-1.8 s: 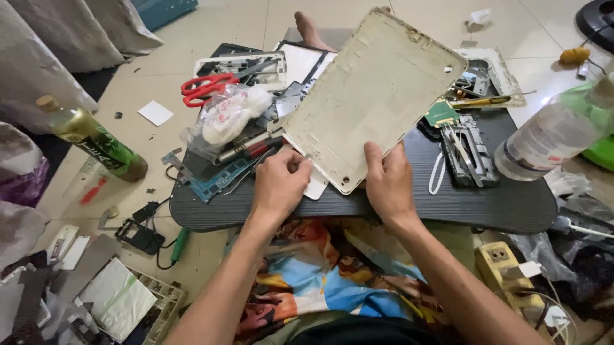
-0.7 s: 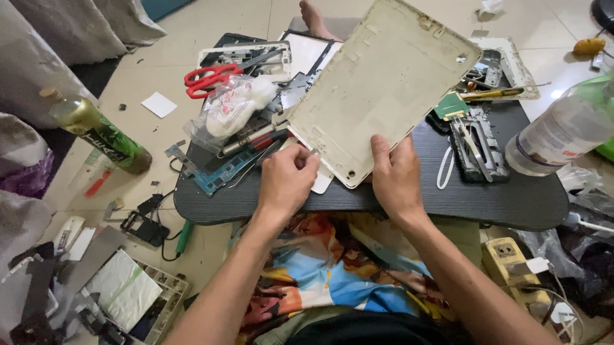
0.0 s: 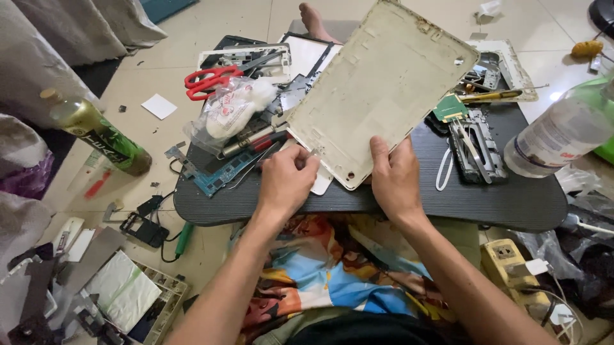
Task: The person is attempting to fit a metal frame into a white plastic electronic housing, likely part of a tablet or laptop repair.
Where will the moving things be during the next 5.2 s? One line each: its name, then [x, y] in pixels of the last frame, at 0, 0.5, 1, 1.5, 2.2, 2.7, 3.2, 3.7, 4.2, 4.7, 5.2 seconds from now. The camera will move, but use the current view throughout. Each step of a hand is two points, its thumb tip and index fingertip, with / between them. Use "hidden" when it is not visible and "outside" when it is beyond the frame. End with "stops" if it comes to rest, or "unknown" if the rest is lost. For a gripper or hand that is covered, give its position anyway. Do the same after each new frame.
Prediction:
white plastic tablet back cover: [381, 92] [382, 93] [380, 94] [369, 115] [376, 139] stops
small flat metal piece: [313, 152] [309, 152] [307, 149] [305, 146] [285, 154] [317, 170] [323, 173] [321, 170] [326, 173] stops
left hand: [316, 161]/[315, 168] [309, 160]/[311, 168] [307, 160]/[313, 169] [309, 151]/[311, 158] [283, 160]/[291, 167] [311, 174]/[315, 187] [321, 178]/[317, 187] [318, 176]/[317, 187] [323, 177]/[320, 186] stops
right hand: [378, 142]/[382, 145] [377, 142]/[382, 143] [379, 144]/[381, 141] [390, 137]/[382, 137] [410, 146]/[427, 142] [346, 154]/[356, 131] stops

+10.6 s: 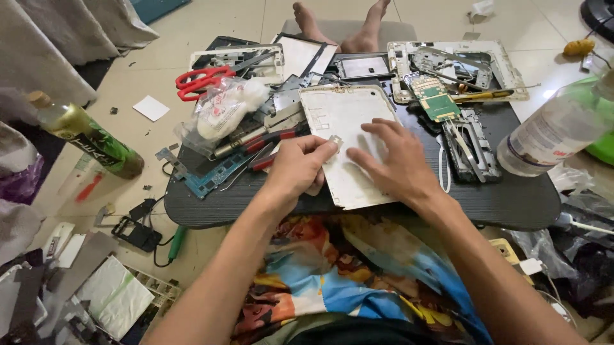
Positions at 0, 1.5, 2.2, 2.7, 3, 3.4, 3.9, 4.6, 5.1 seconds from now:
white plastic tablet back cover: [357, 142] [372, 119] [370, 117] [367, 117] [371, 115] [376, 120] [362, 82] [364, 81] [359, 77]
small flat metal piece: [335, 143] [314, 163] [281, 158] [278, 155] [281, 153] hidden hidden hidden hidden
left hand: [333, 147]/[337, 151] [315, 164]/[321, 171] [281, 165]/[287, 173] [275, 164]/[282, 171] [276, 159]/[280, 167] [281, 159]/[285, 164] [296, 156]/[299, 163] [302, 154]/[303, 162] [303, 155]/[304, 161]
right hand: [347, 150]/[361, 127] [372, 140]/[382, 132] [376, 132]/[385, 137] [379, 135]/[385, 140] [383, 132]/[392, 135] [318, 184]/[348, 155] [364, 141]/[373, 116] [366, 143]/[375, 119] [353, 149]/[368, 119]

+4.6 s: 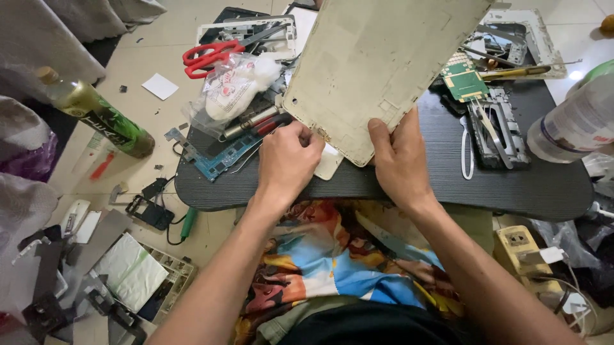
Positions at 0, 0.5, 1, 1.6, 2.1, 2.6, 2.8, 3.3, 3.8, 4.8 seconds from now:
left hand: [315, 136]/[316, 145] [315, 137]/[316, 144] [316, 138]/[315, 142] [316, 135]/[315, 141] [320, 138]/[319, 149] [319, 136]/[318, 146] [317, 136]/[318, 146] [315, 143]/[321, 148] [317, 149]/[322, 160] [314, 135]/[315, 142]
right hand: [383, 126]/[394, 100] [370, 132]/[387, 99] [368, 133]/[385, 104] [368, 134]/[388, 100] [368, 133]/[389, 98] [369, 132]/[387, 100] [372, 129]/[389, 96] [377, 126]/[389, 104] [378, 126]/[395, 105] [378, 124]/[390, 112]

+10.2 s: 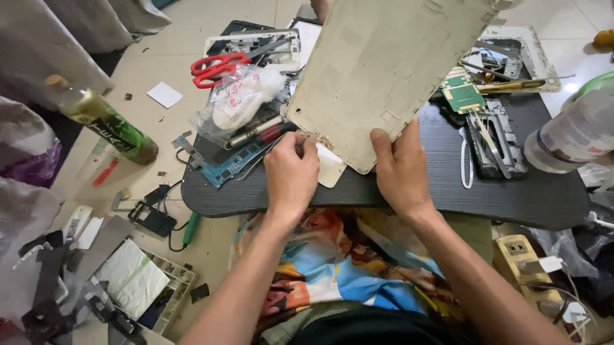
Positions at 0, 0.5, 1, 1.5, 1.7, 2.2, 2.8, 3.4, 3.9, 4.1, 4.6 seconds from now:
white plastic tablet back cover: [388, 65] [404, 65] [406, 62] [407, 61] [407, 63] [406, 63] [405, 66] stops
left hand: [310, 142]/[316, 148] [309, 140]/[317, 148] [317, 139]/[320, 144] [317, 136]/[320, 144] [314, 135]/[317, 142] [318, 137]/[318, 144] [320, 142]/[325, 151] [322, 144]/[326, 152] [315, 137]/[317, 141] [315, 136]/[319, 143] [320, 135]/[322, 142]
right hand: [379, 136]/[395, 111] [402, 133]/[413, 116] [401, 134]/[414, 122] [398, 136]/[412, 125] [397, 135]/[412, 127] [397, 135]/[412, 127] [401, 133]/[414, 123] [404, 128]/[413, 126] stops

